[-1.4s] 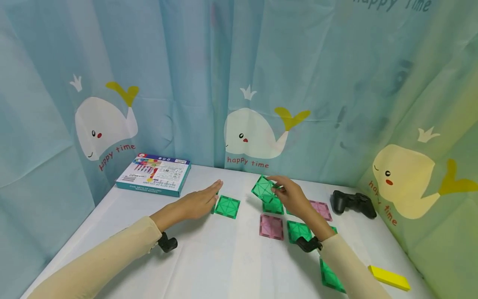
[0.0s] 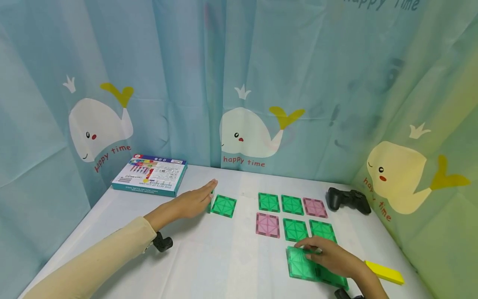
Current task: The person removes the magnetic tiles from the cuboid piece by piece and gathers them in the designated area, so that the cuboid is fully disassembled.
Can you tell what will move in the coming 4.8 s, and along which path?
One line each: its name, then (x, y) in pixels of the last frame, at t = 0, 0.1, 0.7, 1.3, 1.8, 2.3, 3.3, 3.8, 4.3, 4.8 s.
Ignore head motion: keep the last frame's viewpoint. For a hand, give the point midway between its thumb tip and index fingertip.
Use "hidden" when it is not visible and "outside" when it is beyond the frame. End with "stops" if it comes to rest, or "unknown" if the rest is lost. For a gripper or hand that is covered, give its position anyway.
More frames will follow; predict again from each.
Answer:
green square magnetic tile: (223, 206) (223, 206) (223, 206) (223, 206) (223, 206) (226, 204) (237, 204) (264, 213) (273, 240) (270, 255)
right hand: (309, 254) (309, 255) (304, 251) (260, 217) (237, 207) (240, 201) (250, 196) (278, 206) (287, 229) (280, 244)

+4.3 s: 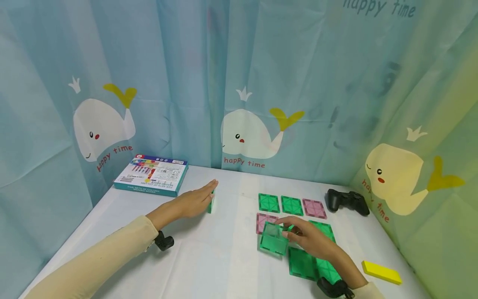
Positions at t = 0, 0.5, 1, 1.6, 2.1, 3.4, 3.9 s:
green square magnetic tile: (273, 239) (270, 254) (271, 258) stops
green square magnetic tile: (211, 203) (211, 203) (211, 202) (211, 202) (211, 202) (211, 199) (227, 202)
left hand: (225, 189) (225, 189) (225, 189) (225, 188) (226, 188) (210, 197) (211, 211)
right hand: (287, 229) (280, 243) (279, 250) (278, 248) (252, 205) (223, 202) (240, 203)

